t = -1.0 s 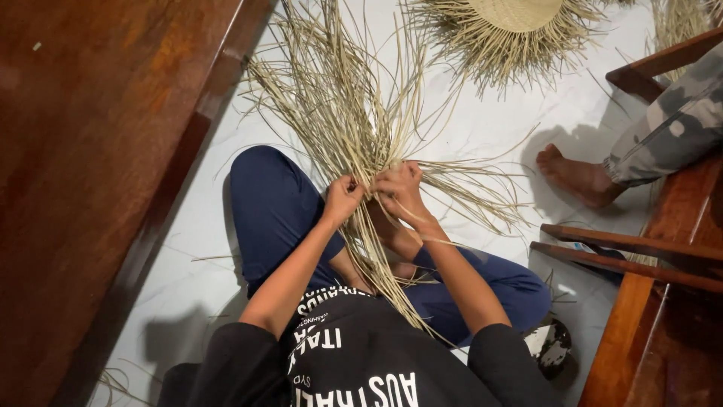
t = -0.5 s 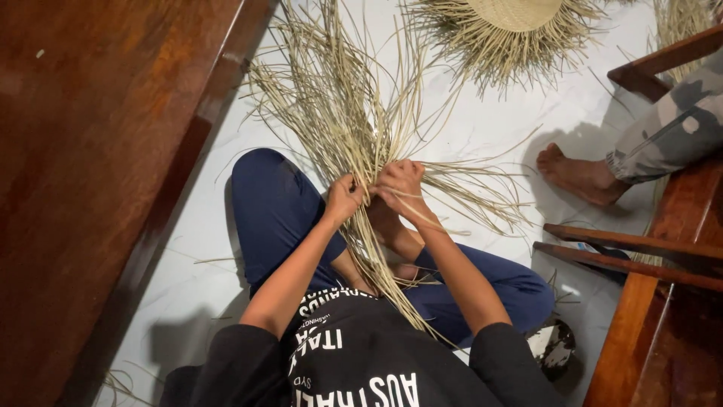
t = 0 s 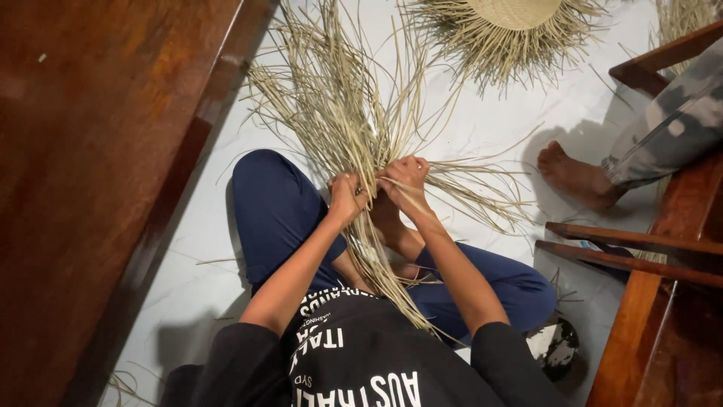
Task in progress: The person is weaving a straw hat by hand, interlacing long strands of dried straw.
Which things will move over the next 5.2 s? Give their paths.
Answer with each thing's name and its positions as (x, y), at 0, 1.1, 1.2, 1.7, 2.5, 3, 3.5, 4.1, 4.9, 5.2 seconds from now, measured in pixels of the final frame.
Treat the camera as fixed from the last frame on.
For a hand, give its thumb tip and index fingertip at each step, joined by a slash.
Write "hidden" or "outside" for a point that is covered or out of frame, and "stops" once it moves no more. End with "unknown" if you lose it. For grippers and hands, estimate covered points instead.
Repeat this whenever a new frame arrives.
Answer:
left hand: (367, 189)/(357, 191) (364, 181)/(355, 190) (366, 181)/(360, 189) (360, 180)/(350, 190) (361, 182)/(347, 192) (356, 177)/(349, 182) (357, 183)/(348, 184) (347, 131)/(331, 147) (363, 198)/(336, 171) (283, 121)/(276, 109)
right hand: (372, 178)/(377, 177) (372, 190)/(374, 190) (374, 187)/(374, 189) (369, 173)/(372, 164) (370, 174)/(371, 176) (363, 177)/(369, 172) (363, 200)/(364, 188) (429, 325)/(413, 322) (352, 205)/(371, 207) (351, 196)/(415, 165)

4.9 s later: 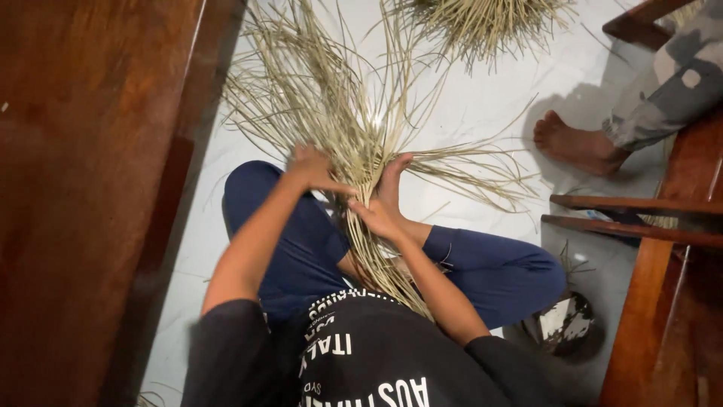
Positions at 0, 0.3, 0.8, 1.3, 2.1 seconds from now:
partly woven straw hat with long loose strands: (357, 161) (353, 159) (361, 151) (354, 145) (360, 151)
left hand: (356, 193)/(327, 168) (268, 124)/(259, 112) (373, 177)/(357, 188) (365, 176)/(344, 167) (346, 162)/(338, 160)
right hand: (347, 201)/(367, 201) (343, 193)/(403, 155) (417, 158)/(366, 150) (367, 176)/(367, 170) (334, 196)/(338, 191)

